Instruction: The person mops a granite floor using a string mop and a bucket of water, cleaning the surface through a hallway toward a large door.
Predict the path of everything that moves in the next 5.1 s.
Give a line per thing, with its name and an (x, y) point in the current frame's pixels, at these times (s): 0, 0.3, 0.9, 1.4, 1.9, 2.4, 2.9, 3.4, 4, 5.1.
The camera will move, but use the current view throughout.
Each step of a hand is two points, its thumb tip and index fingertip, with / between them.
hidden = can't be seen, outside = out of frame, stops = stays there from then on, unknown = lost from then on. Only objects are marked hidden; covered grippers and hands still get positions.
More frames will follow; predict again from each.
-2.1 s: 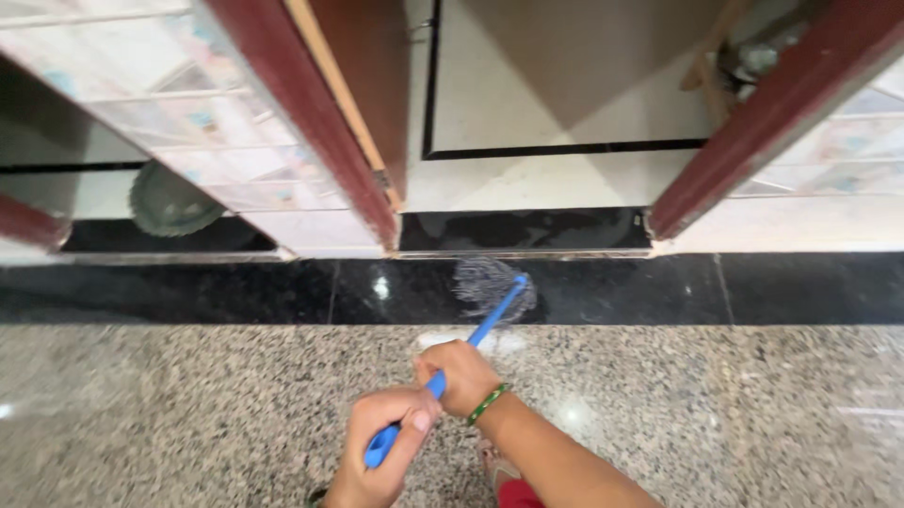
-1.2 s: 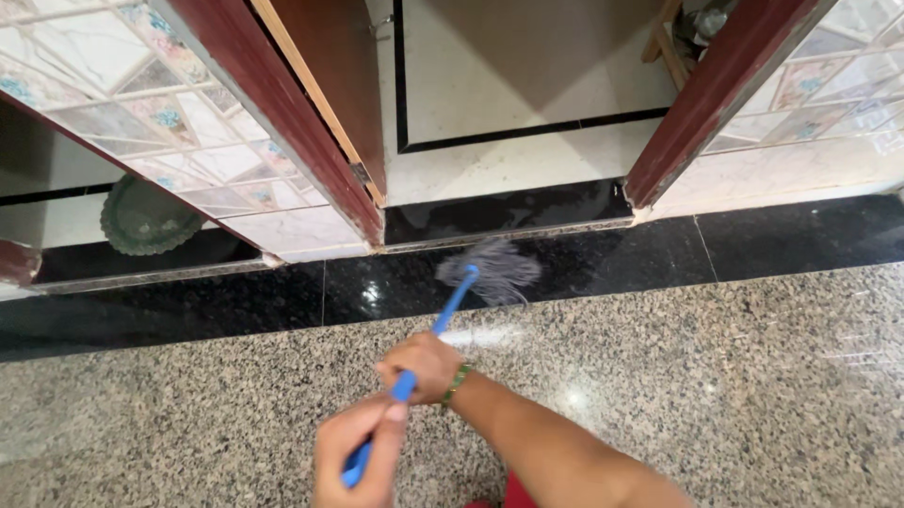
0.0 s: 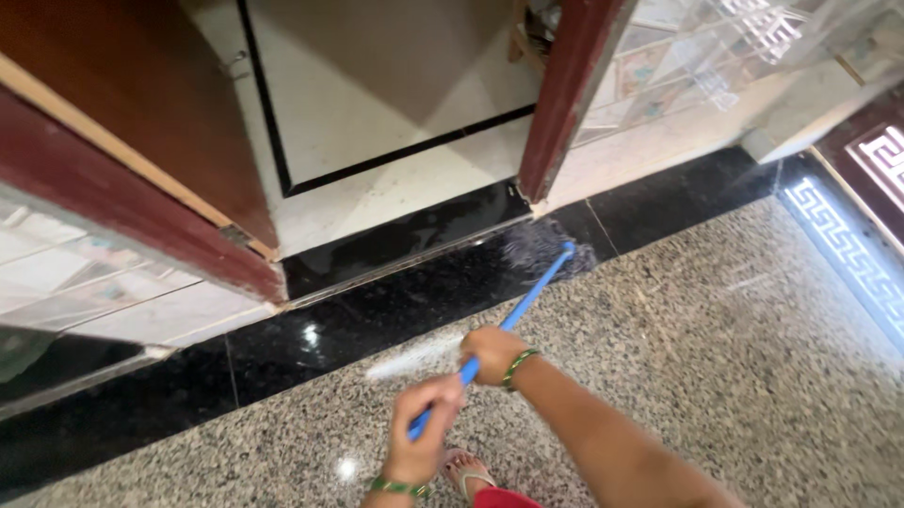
blue-handled string mop: (520, 310) (560, 284) (407, 495) outside (472, 392) (648, 239) (660, 279) outside (499, 422) (521, 281)
left hand: (450, 398)/(457, 387) (511, 348)/(513, 347) outside outside outside (609, 312)/(617, 313) (633, 346)/(632, 361) outside outside (474, 351)/(479, 362)
right hand: (467, 374)/(477, 369) (494, 330)/(508, 332) outside outside outside (578, 311)/(585, 307) (568, 333)/(589, 332) outside outside (460, 345)/(477, 336)

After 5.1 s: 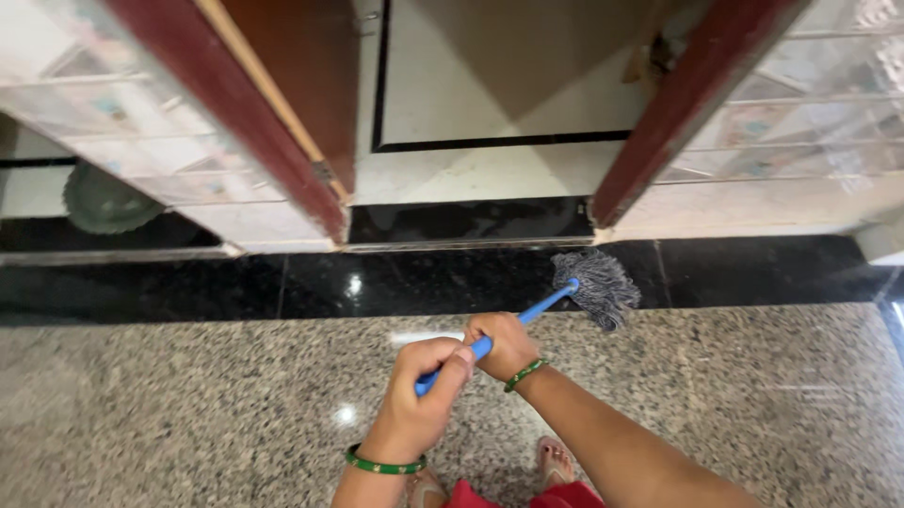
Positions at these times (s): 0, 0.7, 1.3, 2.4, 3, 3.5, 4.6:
blue-handled string mop: (538, 309) (111, 405) (333, 370) (655, 380) (453, 358) (197, 383) (656, 404)
left hand: (465, 358)/(467, 370) outside outside (742, 496)/(741, 481) (550, 413)/(549, 409) (296, 409)/(289, 403) (809, 422)/(775, 408)
right hand: (463, 346)/(482, 344) (108, 494)/(116, 479) (306, 453)/(310, 442) outside (605, 460)/(588, 444) (286, 441)/(287, 422) outside/(901, 444)

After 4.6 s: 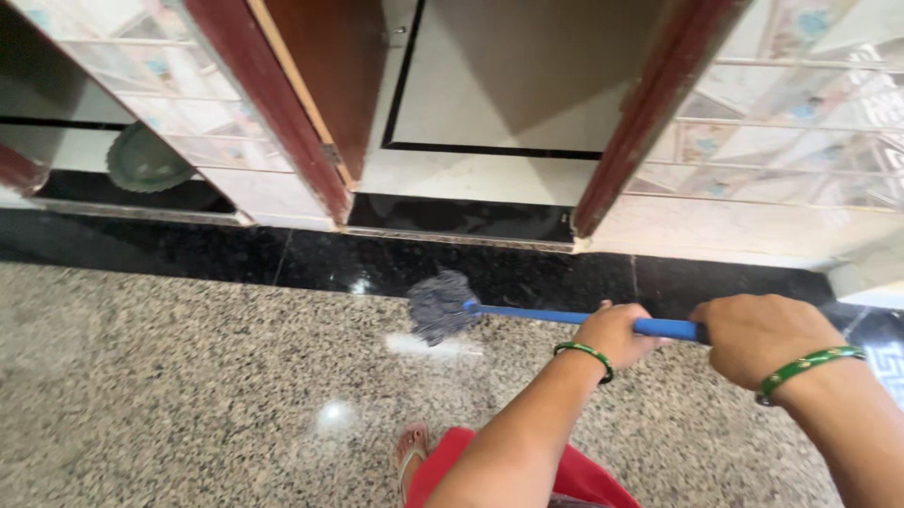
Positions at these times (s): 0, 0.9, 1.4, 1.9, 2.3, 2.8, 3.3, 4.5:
blue-handled string mop: (544, 315) (380, 293) (179, 365) (246, 375) (469, 343) (461, 323) (213, 363) (547, 328)
left hand: (667, 344)/(647, 337) (455, 305)/(447, 300) (275, 370)/(272, 362) (352, 353)/(336, 341) (591, 343)/(573, 337) (570, 329)/(554, 324) (316, 348)/(308, 344) (652, 309)/(628, 310)
right hand: (725, 338)/(698, 331) (463, 311)/(460, 305) (238, 395)/(245, 366) (332, 342)/(333, 340) (621, 340)/(635, 333) (592, 323)/(601, 323) (314, 340)/(316, 342) (716, 305)/(682, 298)

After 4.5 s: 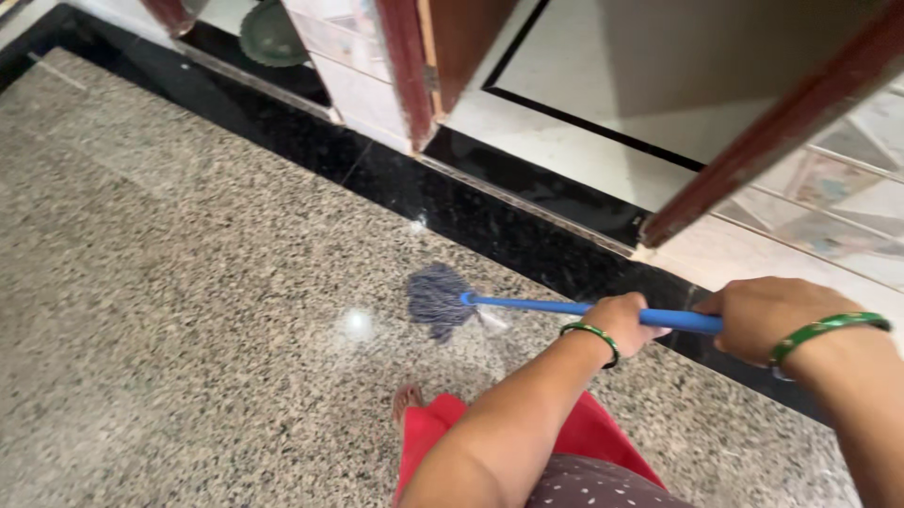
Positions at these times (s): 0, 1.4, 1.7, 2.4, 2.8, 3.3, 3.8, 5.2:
blue-handled string mop: (548, 306) (150, 373) (242, 368) (512, 362) (355, 338) (186, 380) (332, 329) (269, 333)
left hand: (667, 331)/(642, 323) (262, 375)/(255, 369) (360, 361)/(345, 351) (637, 379)/(614, 373) (456, 337)/(448, 331) (288, 389)/(281, 378) (421, 339)/(406, 329) (307, 397)/(305, 362)
right hand: (732, 341)/(699, 324) (249, 403)/(235, 381) (346, 362)/(329, 361) (693, 430)/(670, 377) (470, 359)/(447, 339) (283, 409)/(278, 400) (442, 342)/(438, 344) (279, 442)/(297, 393)

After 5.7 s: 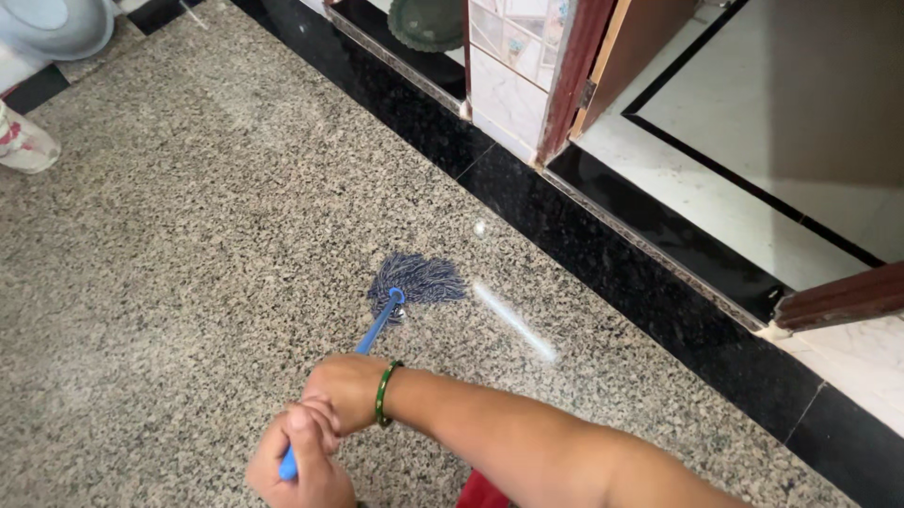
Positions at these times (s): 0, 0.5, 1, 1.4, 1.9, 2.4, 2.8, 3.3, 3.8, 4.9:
blue-handled string mop: (373, 333) (479, 298) (893, 437) outside outside outside outside outside outside outside
left hand: (300, 414)/(329, 427) (453, 372)/(447, 391) outside outside outside outside outside outside outside outside
right hand: (309, 436)/(322, 424) (407, 359)/(420, 364) (736, 433)/(746, 447) outside outside outside outside outside outside outside

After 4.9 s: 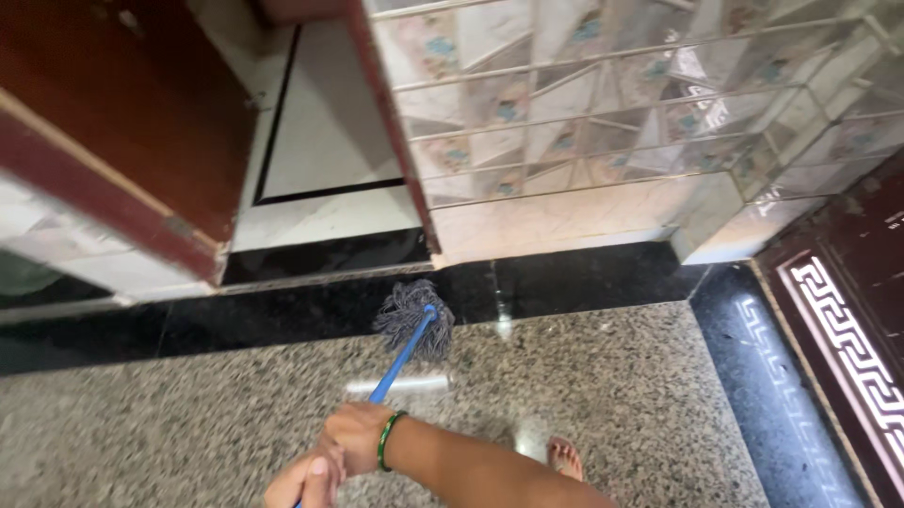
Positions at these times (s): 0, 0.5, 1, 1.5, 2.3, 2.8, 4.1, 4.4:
blue-handled string mop: (397, 365) (556, 230) (573, 214) (441, 269) (471, 247) (614, 209) (810, 207) (884, 252)
left hand: (316, 462)/(326, 486) (514, 273)/(504, 289) (551, 246)/(532, 267) (387, 340)/(391, 334) (395, 310)/(399, 324) (562, 257)/(558, 265) (776, 240)/(759, 250) (826, 274)/(809, 282)
right hand: (338, 473)/(345, 458) (483, 298)/(495, 299) (504, 250)/(519, 267) (370, 343)/(382, 336) (402, 315)/(412, 311) (532, 257)/(546, 268) (692, 232)/(704, 252) (745, 256)/(746, 274)

